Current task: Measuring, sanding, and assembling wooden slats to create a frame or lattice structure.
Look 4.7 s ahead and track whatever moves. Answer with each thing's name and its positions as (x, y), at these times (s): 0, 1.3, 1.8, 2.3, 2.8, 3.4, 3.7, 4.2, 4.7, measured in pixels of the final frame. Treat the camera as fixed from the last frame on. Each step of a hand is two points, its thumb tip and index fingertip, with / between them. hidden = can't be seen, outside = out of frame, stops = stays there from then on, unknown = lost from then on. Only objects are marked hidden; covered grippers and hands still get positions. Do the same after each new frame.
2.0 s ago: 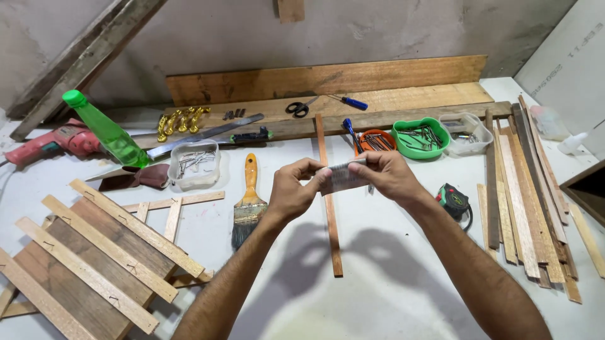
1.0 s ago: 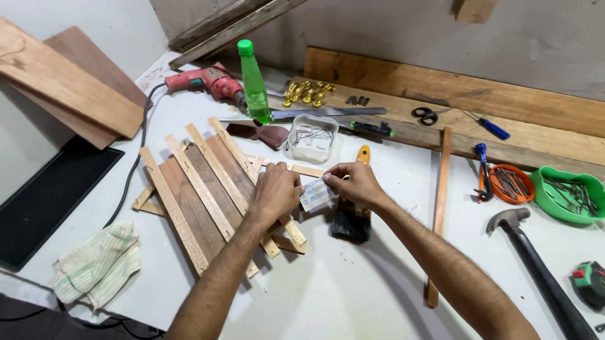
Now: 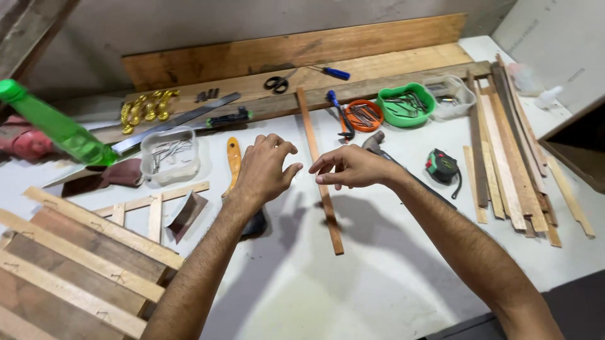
green and black tape measure: (441, 166) (416, 170) (374, 147) (329, 143) (355, 155) (334, 160) (324, 166) (325, 168) (331, 168)
left hand: (300, 168)/(292, 153) (409, 171)/(410, 154) (377, 143)/(354, 156) (286, 165)/(276, 170) (289, 162)/(285, 162) (297, 162)/(288, 163) (299, 161)/(290, 163) (301, 162)/(289, 164) (301, 159)/(286, 156)
right hand: (318, 181)/(311, 174) (414, 179)/(416, 157) (383, 149)/(367, 127) (319, 147)/(320, 135) (347, 156)/(339, 152) (321, 167)/(325, 157) (312, 173)/(313, 160) (312, 175)/(312, 162) (319, 174)/(327, 150)

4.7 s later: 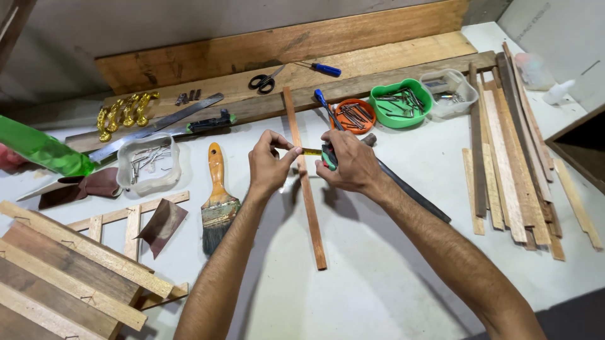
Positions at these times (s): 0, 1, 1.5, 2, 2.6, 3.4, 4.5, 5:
green and black tape measure: (331, 157) (412, 175) (452, 184) stops
reddish-brown wooden slat: (304, 178) (304, 178) (301, 175) (261, 169) (269, 213) (276, 237) (286, 231) (286, 231)
paintbrush with orange handle: (219, 198) (219, 198) (219, 198) (219, 198) (219, 198) (231, 191) (239, 129) (241, 134)
left hand: (300, 148)/(284, 145) (370, 152)/(361, 146) (312, 174)/(284, 163) (259, 177)/(252, 174) (265, 205)/(263, 203) (252, 208)/(216, 195) (248, 155)/(222, 133) (280, 167)/(264, 155)
right hand: (318, 164)/(326, 138) (398, 163)/(413, 144) (319, 162)/(318, 145) (289, 158)/(282, 147) (303, 202)/(300, 197) (298, 236)/(287, 221) (253, 128)/(253, 118) (305, 145)/(305, 137)

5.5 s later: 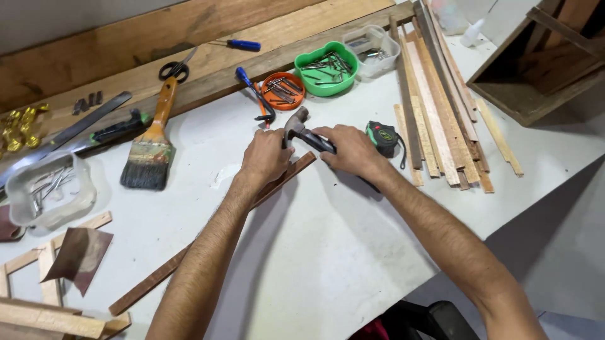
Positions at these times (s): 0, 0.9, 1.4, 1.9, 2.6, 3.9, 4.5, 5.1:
green and black tape measure: (382, 138) (382, 138) (382, 138) (382, 138) (382, 138) (288, 146) (275, 150) (275, 150)
reddish-brown wooden slat: (216, 231) (233, 220) (208, 259) (236, 206) (248, 199) (248, 199) (251, 196) (251, 189)
claw hammer with black handle: (331, 150) (394, 168) stops
left hand: (292, 152)/(283, 146) (274, 165)/(271, 144) (192, 266)/(188, 255) (219, 211)/(213, 206) (311, 163)/(299, 136) (252, 169)/(243, 154) (232, 205)/(227, 198) (228, 195)/(224, 190)
right hand: (323, 156)/(316, 131) (298, 164)/(299, 141) (238, 245)/(224, 233) (257, 200)/(248, 189) (320, 159)/(318, 141) (288, 167)/(280, 131) (282, 184)/(283, 169) (297, 162)/(294, 161)

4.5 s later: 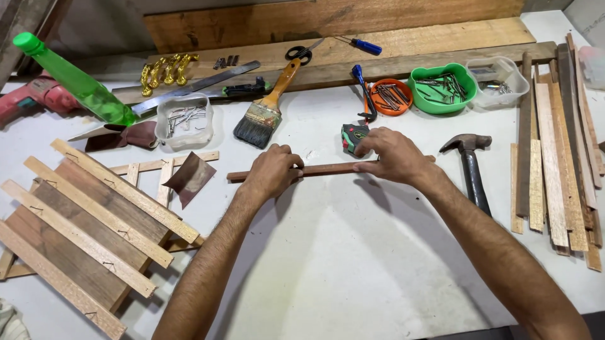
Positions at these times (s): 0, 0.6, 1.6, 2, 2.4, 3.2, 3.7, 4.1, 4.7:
green and black tape measure: (355, 138) (355, 138) (270, 161) (263, 164) (263, 165) (321, 163) (319, 165) (318, 164) (399, 153)
left hand: (302, 176)/(299, 168) (301, 166)/(297, 161) (260, 160)/(251, 156) (243, 171)/(241, 161) (242, 170)/(230, 175) (227, 184)/(216, 182) (228, 184)/(216, 184) (279, 176)/(268, 176) (283, 173)/(272, 174)
right hand: (356, 171)/(360, 158) (373, 156)/(371, 154) (257, 179)/(258, 140) (255, 179)/(251, 141) (250, 178)/(246, 152) (308, 170)/(311, 167) (309, 172)/(311, 169) (309, 172)/(309, 171) (384, 160)/(382, 158)

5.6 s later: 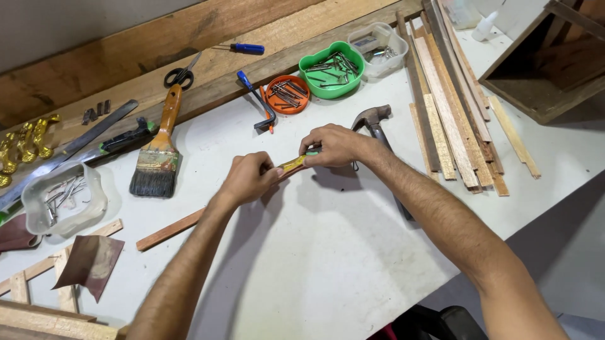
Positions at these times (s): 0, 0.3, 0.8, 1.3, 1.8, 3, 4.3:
green and black tape measure: (318, 151) (334, 138) (360, 126) (358, 116) (232, 184) (80, 195) (88, 196)
left hand: (283, 172)/(270, 177) (299, 161)/(287, 164) (297, 161)/(285, 163) (279, 155)/(268, 160) (202, 205)/(203, 201) (40, 241)/(25, 221) (269, 183)/(259, 165)
right hand: (306, 164)/(305, 158) (327, 150)/(326, 141) (357, 136)/(356, 121) (350, 133)/(351, 107) (208, 228)/(217, 190) (60, 223)/(54, 193) (299, 162)/(296, 145)

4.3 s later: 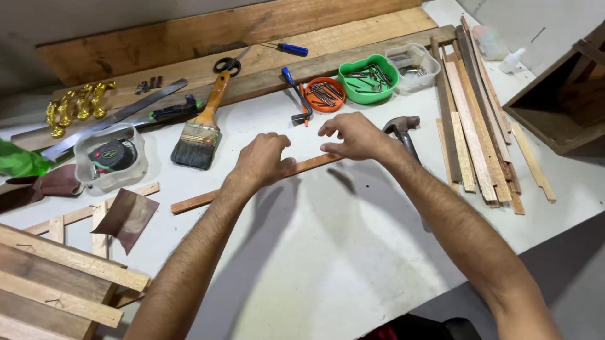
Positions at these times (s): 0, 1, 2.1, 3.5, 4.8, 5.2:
folded sandpaper piece with printed back: (126, 218) (126, 218) (126, 218) (129, 226) (289, 150) (293, 184)
reddish-brown wooden slat: (272, 176) (250, 101) (282, 176) stops
left hand: (293, 165)/(285, 148) (246, 83)/(225, 61) (277, 158)/(263, 142) (93, 235)/(84, 231) (282, 152)/(279, 145) (282, 205)/(287, 191)
right hand: (323, 150)/(322, 134) (266, 138)/(265, 127) (274, 146)/(273, 133) (127, 207)/(117, 181) (298, 147)/(288, 142) (312, 193)/(301, 185)

